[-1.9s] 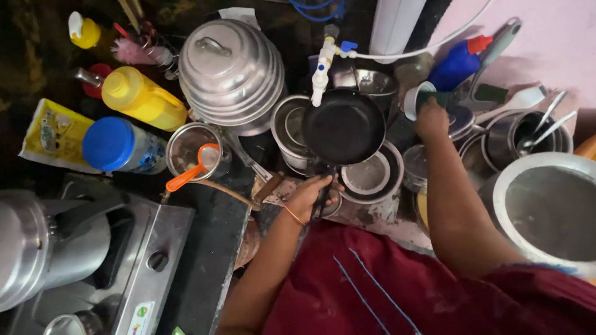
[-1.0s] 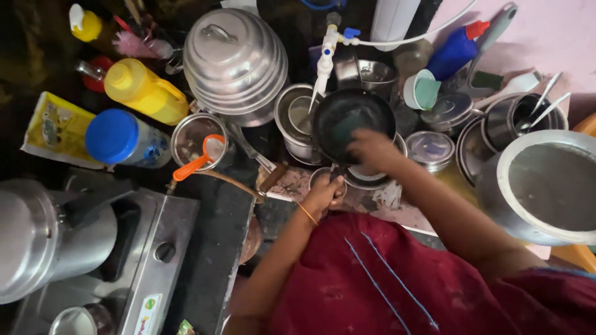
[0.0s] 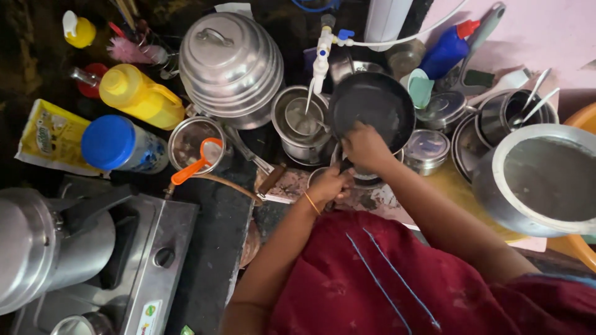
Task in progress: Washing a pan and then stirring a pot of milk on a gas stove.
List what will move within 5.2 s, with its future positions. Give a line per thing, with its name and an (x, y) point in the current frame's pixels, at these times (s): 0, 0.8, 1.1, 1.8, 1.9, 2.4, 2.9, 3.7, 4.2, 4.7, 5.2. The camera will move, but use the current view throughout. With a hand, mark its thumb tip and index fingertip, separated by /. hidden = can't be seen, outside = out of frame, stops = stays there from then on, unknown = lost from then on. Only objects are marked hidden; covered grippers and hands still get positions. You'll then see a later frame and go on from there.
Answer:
black frying pan: (372, 114) (369, 107) (364, 116) (364, 111) (366, 109) (376, 109) (389, 102) (374, 81) (375, 85) (376, 87) (381, 89)
dark green scrub pad: (352, 132) (338, 118) (337, 128) (382, 102) (368, 138) (397, 146) (440, 53) hidden hidden (370, 99) (357, 119)
left hand: (354, 171)/(353, 169) (348, 166)/(345, 166) (345, 170)/(342, 173) (346, 165)/(344, 167) (349, 165)/(346, 166) (343, 175)/(347, 165) (345, 160)/(342, 155) (345, 160)/(336, 144) (353, 149)/(354, 156) (352, 149)/(356, 159) (358, 159)/(360, 150)
right hand: (343, 142)/(349, 143) (349, 132)/(336, 109) (350, 146)/(332, 128) (366, 123)/(369, 100) (358, 146)/(368, 130) (395, 155)/(387, 146) (435, 55)/(434, 40) (344, 132)/(343, 122) (404, 109)/(408, 92) (381, 101)/(384, 76) (351, 142)/(341, 126)

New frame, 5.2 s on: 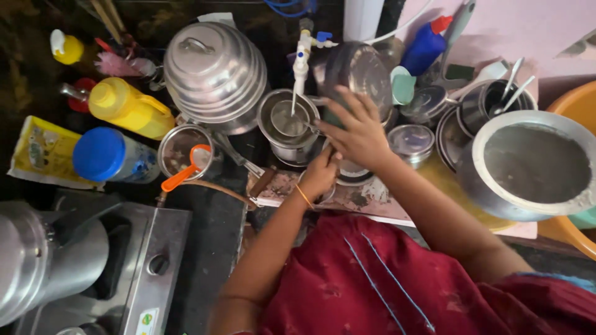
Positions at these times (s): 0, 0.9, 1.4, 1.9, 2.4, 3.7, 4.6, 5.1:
black frying pan: (357, 84) (355, 69) (366, 62) (309, 86) (286, 85) (272, 142) (277, 159) (264, 177)
dark green scrub pad: (333, 115) (357, 132) (373, 120) (371, 117) (366, 125) hidden (384, 89) (384, 89)
left hand: (340, 154)/(341, 145) (343, 140)/(339, 127) (359, 136)/(353, 139) (283, 93)/(285, 83) (251, 97)/(259, 87) (231, 159)/(240, 141) (241, 166)/(248, 157) (230, 189)/(236, 178)
right hand: (329, 138)/(318, 123) (377, 105)/(352, 104) (359, 122)/(360, 114) (363, 129)/(376, 90) (363, 132)/(358, 120) (355, 70)/(366, 57) (284, 67)/(299, 60) (294, 110)/(289, 110)

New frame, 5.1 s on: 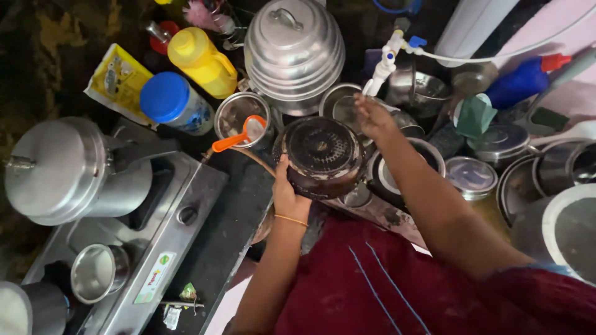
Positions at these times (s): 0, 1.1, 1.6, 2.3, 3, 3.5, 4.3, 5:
black frying pan: (319, 156) (367, 104) (386, 91) (365, 109) (414, 107) (389, 127) (350, 136) (364, 116)
left hand: (284, 157)/(292, 148) (333, 95)/(341, 93) (346, 83)/(339, 91) (343, 119)/(333, 116) (370, 86)/(382, 91) (362, 93)/(377, 85) (325, 102)/(327, 100) (322, 95)/(323, 101)
right hand: (363, 98)/(358, 98) (414, 100)/(397, 112) (434, 91)/(429, 96) (414, 97)/(410, 102) (437, 152)/(465, 137) (429, 163)/(432, 149) (351, 99)/(345, 93) (332, 107)/(327, 106)

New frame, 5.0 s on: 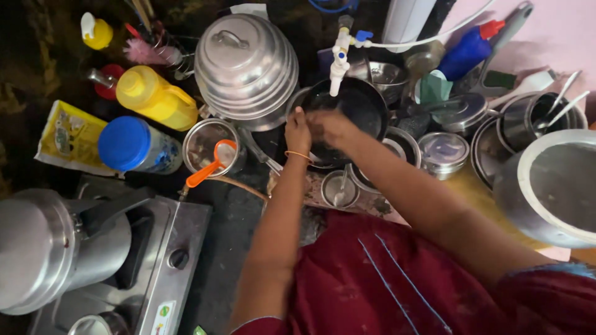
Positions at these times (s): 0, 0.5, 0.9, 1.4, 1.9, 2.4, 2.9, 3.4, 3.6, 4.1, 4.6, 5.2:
black frying pan: (345, 119) (341, 116) (322, 118) (299, 118) (273, 143) (273, 140) (331, 114) (365, 118) (374, 105) (371, 121) (362, 117) (362, 117)
left hand: (300, 108)/(301, 113) (299, 108)/(295, 105) (294, 108)/(277, 90) (281, 112)/(250, 84) (246, 146)/(218, 120) (242, 148)/(225, 125) (294, 111)/(288, 90) (377, 123)/(371, 92) (382, 120)/(363, 89) (370, 125)/(362, 98) (348, 112)/(345, 113) (328, 105)/(326, 88)
right hand: (312, 118)/(307, 117) (313, 136)/(309, 135) (365, 115)/(369, 103) (340, 113)/(336, 115) (336, 107)/(330, 105) (324, 96)/(332, 98) (364, 127)/(372, 121) (398, 124)/(407, 125) (410, 113)/(419, 117) (409, 124)/(422, 132) (397, 121)/(408, 128) (398, 121)/(408, 124)

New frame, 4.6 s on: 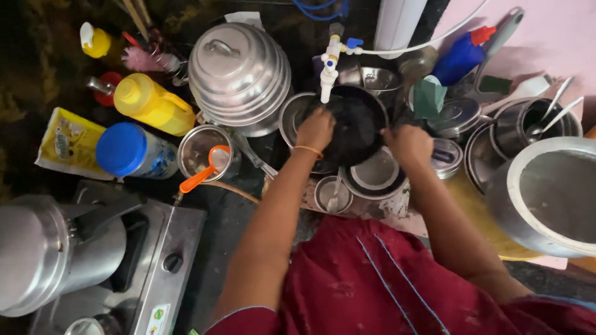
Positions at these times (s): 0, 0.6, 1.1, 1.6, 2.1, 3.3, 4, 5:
black frying pan: (346, 126) (346, 127) (314, 118) (257, 111) (253, 103) (365, 108) (348, 120) (322, 119)
left hand: (334, 122)/(330, 122) (312, 115)/(310, 98) (292, 132)/(286, 118) (236, 129)/(215, 108) (227, 127)/(203, 87) (317, 114)/(328, 113) (305, 103)/(311, 109) (294, 120)/(291, 116)
right hand: (381, 130)/(393, 137) (382, 130)/(392, 133) (351, 111)/(360, 116) (307, 111)/(308, 117) (313, 119)/(317, 126) (412, 154)/(413, 159) (399, 142)/(406, 156) (364, 97)/(369, 109)

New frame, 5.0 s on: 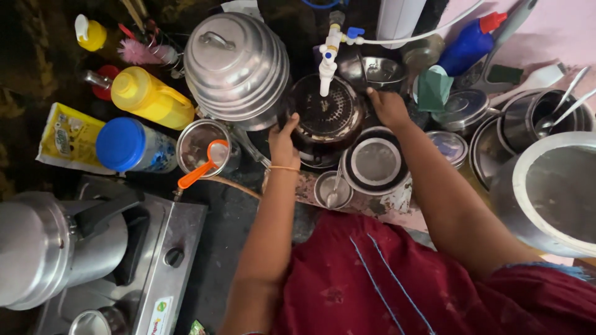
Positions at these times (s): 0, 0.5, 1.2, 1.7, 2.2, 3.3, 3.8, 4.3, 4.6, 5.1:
black frying pan: (325, 114) (303, 130) (250, 159) (288, 140) (313, 132) (367, 110) (347, 131) (348, 125) (338, 109) (356, 110)
left hand: (296, 116)/(293, 111) (275, 141)/(271, 134) (226, 177)/(217, 161) (254, 154)/(252, 141) (282, 131)/(279, 124) (316, 91)/(320, 96) (315, 107)/(324, 110) (318, 96)/(315, 94) (301, 95)/(300, 91) (316, 91)/(316, 92)
right hand: (369, 89)/(374, 101) (336, 91)/(340, 100) (302, 102)/(311, 106) (344, 127)/(343, 116) (368, 137)/(374, 121) (417, 150)/(437, 136) (422, 144)/(426, 137) (397, 164)/(409, 151) (384, 154)/(404, 139) (399, 155)/(416, 141)

